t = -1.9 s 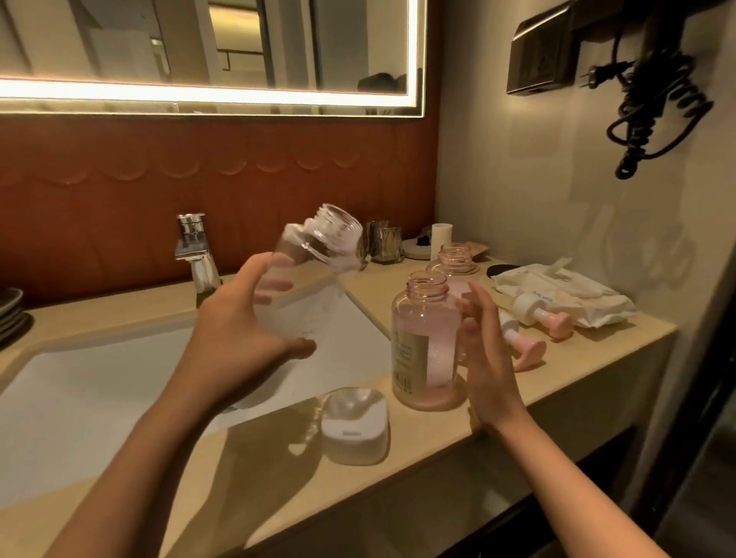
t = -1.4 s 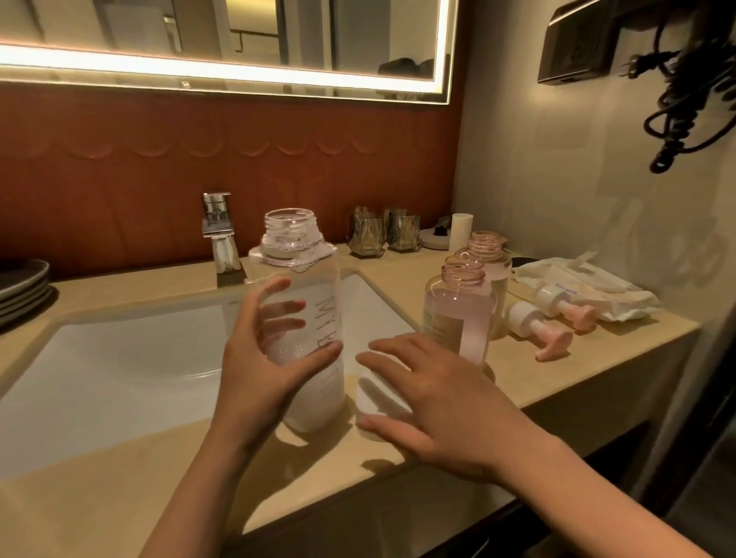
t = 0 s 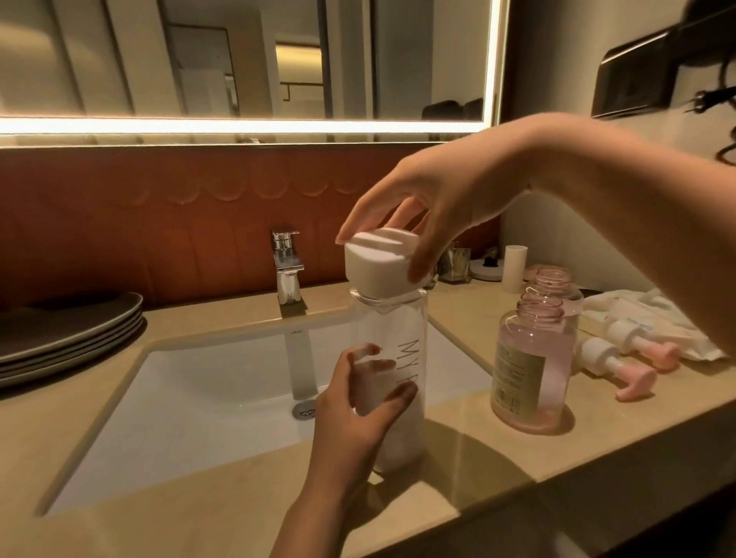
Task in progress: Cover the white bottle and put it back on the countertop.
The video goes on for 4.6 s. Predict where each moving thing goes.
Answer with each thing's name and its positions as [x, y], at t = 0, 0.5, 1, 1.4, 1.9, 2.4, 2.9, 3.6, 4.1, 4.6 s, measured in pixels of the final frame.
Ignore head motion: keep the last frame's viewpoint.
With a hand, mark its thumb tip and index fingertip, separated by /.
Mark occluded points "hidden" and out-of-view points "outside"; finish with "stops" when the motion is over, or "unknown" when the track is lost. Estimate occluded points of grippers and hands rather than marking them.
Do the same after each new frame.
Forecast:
tall clear white bottle: hidden [390, 374] [392, 376] [388, 374] [394, 373] [389, 375] [392, 375] [401, 369] [498, 245] [570, 239]
white square bottle cap: hidden hidden [390, 269] [385, 267] [391, 278] [386, 276] [385, 271] [377, 269] [526, 159] [588, 175]

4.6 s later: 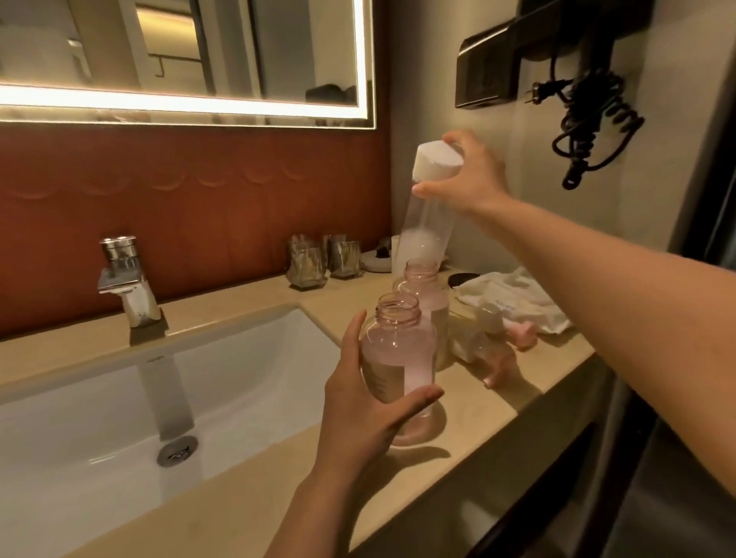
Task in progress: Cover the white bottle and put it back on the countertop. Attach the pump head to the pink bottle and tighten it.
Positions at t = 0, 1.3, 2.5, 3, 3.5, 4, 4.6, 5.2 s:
tall clear white bottle: [424, 232] [421, 253] stops
white square bottle cap: [436, 162] [435, 212] stops
pink and white pump head: [488, 354] [482, 350] [460, 122] [391, 234] [396, 284] stops
left hand: [449, 396]/[372, 298] [446, 398]/[386, 313] [441, 396]/[377, 307] [440, 389]/[382, 307] [437, 384]/[383, 314] [436, 385]/[382, 311] [433, 384]/[384, 312] [437, 383]/[389, 321]
right hand: [415, 182]/[445, 131] [464, 330]/[485, 312] [468, 34]/[468, 37] [378, 189]/[381, 178] [390, 239]/[385, 228] [384, 301]/[377, 267] [386, 297]/[366, 282] [353, 302]/[378, 264]

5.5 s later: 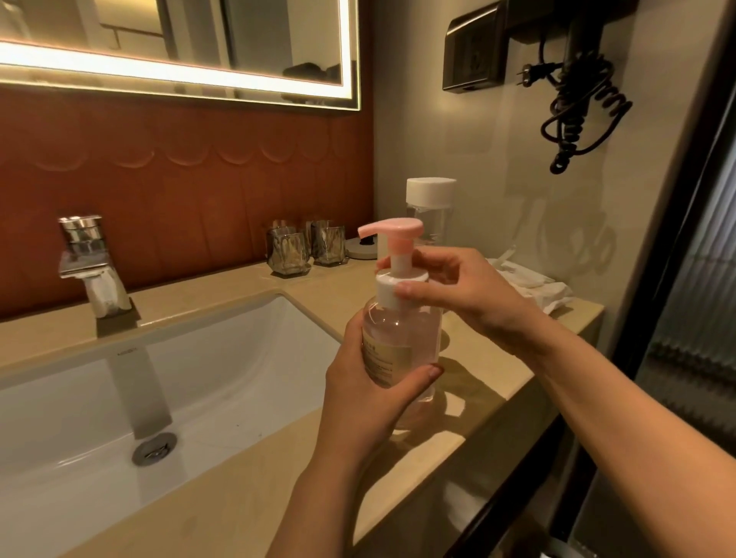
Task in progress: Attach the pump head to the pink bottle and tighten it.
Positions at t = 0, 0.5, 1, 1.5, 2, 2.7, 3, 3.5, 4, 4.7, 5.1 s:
pink soap bottle: [401, 349] [401, 349] [402, 349] [402, 349] [403, 348] [401, 353] [402, 353] [407, 322] [397, 280] stops
pink soap bottle: hidden hidden hidden hidden hidden [431, 289] [432, 292] [482, 316] [466, 337] [425, 352] [424, 353]
pink and white pump head: [401, 263] [401, 263] [403, 262] [403, 263] [405, 265] [410, 265] [415, 263] [414, 244] [423, 236] stops
left hand: [448, 367]/[391, 300] [448, 364]/[390, 300] [449, 364]/[391, 302] [445, 365]/[392, 303] [447, 368]/[394, 302] [446, 366]/[371, 285] [436, 372]/[368, 305] [414, 363]/[410, 325] [464, 392]/[399, 296] [475, 409]/[406, 296] [472, 405]/[415, 303]
right hand: [382, 288]/[375, 259] [383, 277]/[368, 262] [350, 285]/[387, 248] [376, 294]/[389, 261] [387, 299]/[374, 265] [403, 302]/[435, 253] [396, 312]/[437, 262] [450, 328]/[497, 274] [434, 358]/[469, 300] [488, 308]/[501, 300] [498, 322]/[511, 291]

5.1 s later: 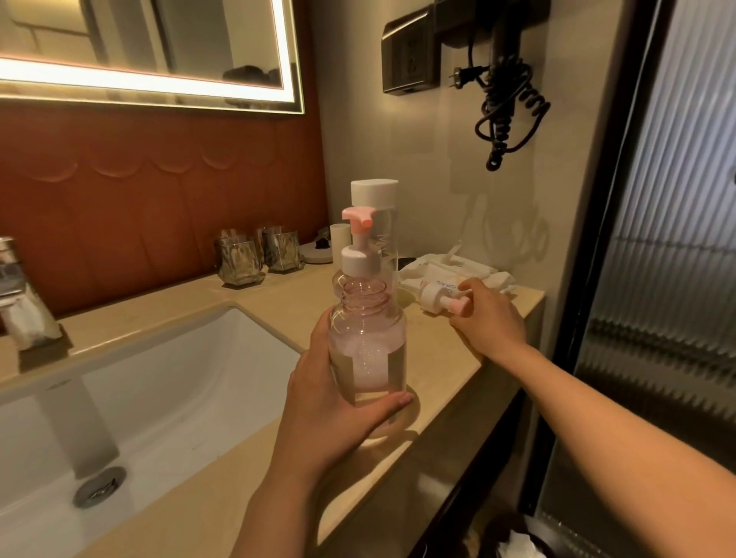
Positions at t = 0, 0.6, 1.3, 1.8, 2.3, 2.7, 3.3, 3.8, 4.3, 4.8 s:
pink and white pump head: [446, 301] [449, 204] [354, 146] [362, 262] [365, 268] [364, 268] stops
right hand: [449, 316]/[459, 285] [434, 161]/[441, 150] [313, 51]/[329, 53] [338, 206]/[339, 208] [364, 250]/[346, 221] [365, 298]/[345, 274] [363, 284]/[340, 259] [325, 295]/[364, 269] [359, 283]/[346, 259] [324, 295]/[372, 272]

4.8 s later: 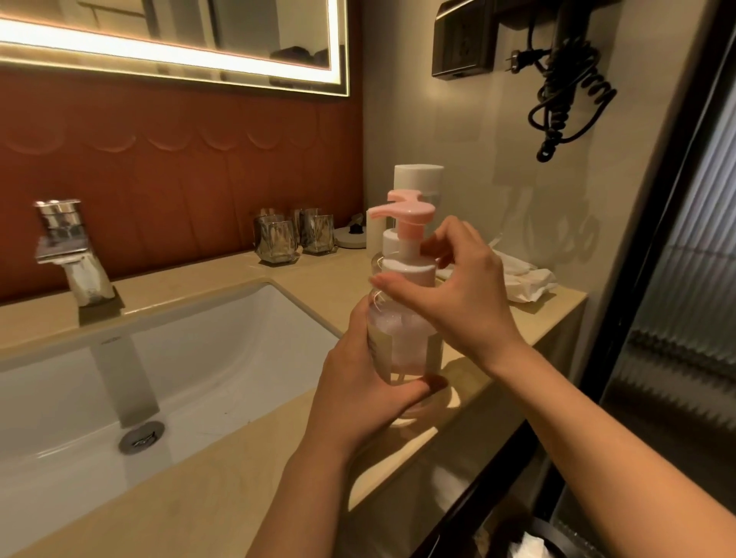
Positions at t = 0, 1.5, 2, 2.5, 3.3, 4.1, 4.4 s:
right hand: [370, 272]/[417, 253] [390, 273]/[392, 247] [394, 256]/[374, 227] [362, 283]/[393, 242] [379, 277]/[387, 247] [399, 281]/[389, 248] [375, 280]/[399, 252]

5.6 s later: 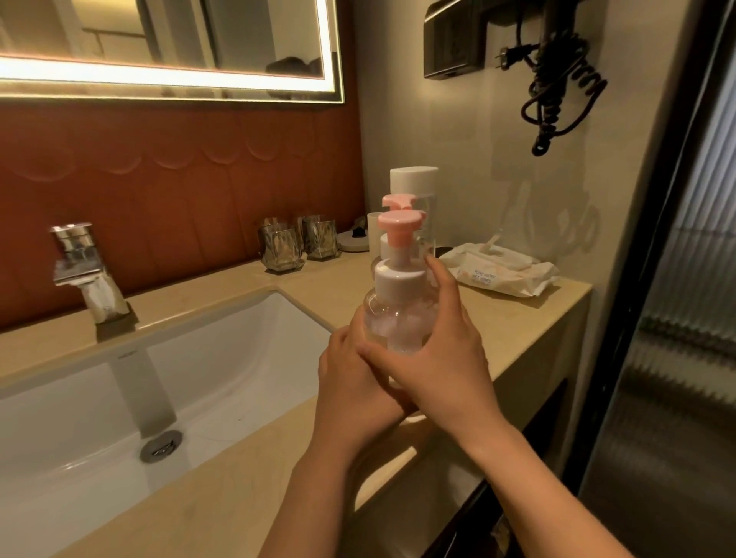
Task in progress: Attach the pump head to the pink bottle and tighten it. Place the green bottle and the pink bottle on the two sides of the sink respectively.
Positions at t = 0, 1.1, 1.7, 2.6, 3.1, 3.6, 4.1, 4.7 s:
pink soap bottle: [401, 335] [450, 314] [443, 374] hidden hidden hidden hidden hidden
pink and white pump head: [400, 257] [451, 231] [443, 277] hidden hidden hidden hidden hidden
green pump bottle: hidden hidden hidden hidden hidden outside outside [8, 333]
left hand: [451, 362]/[403, 305] [405, 384]/[374, 333] outside/[113, 530] unknown
right hand: [355, 339]/[425, 244] [411, 314]/[478, 254] [153, 551]/[167, 449] unknown

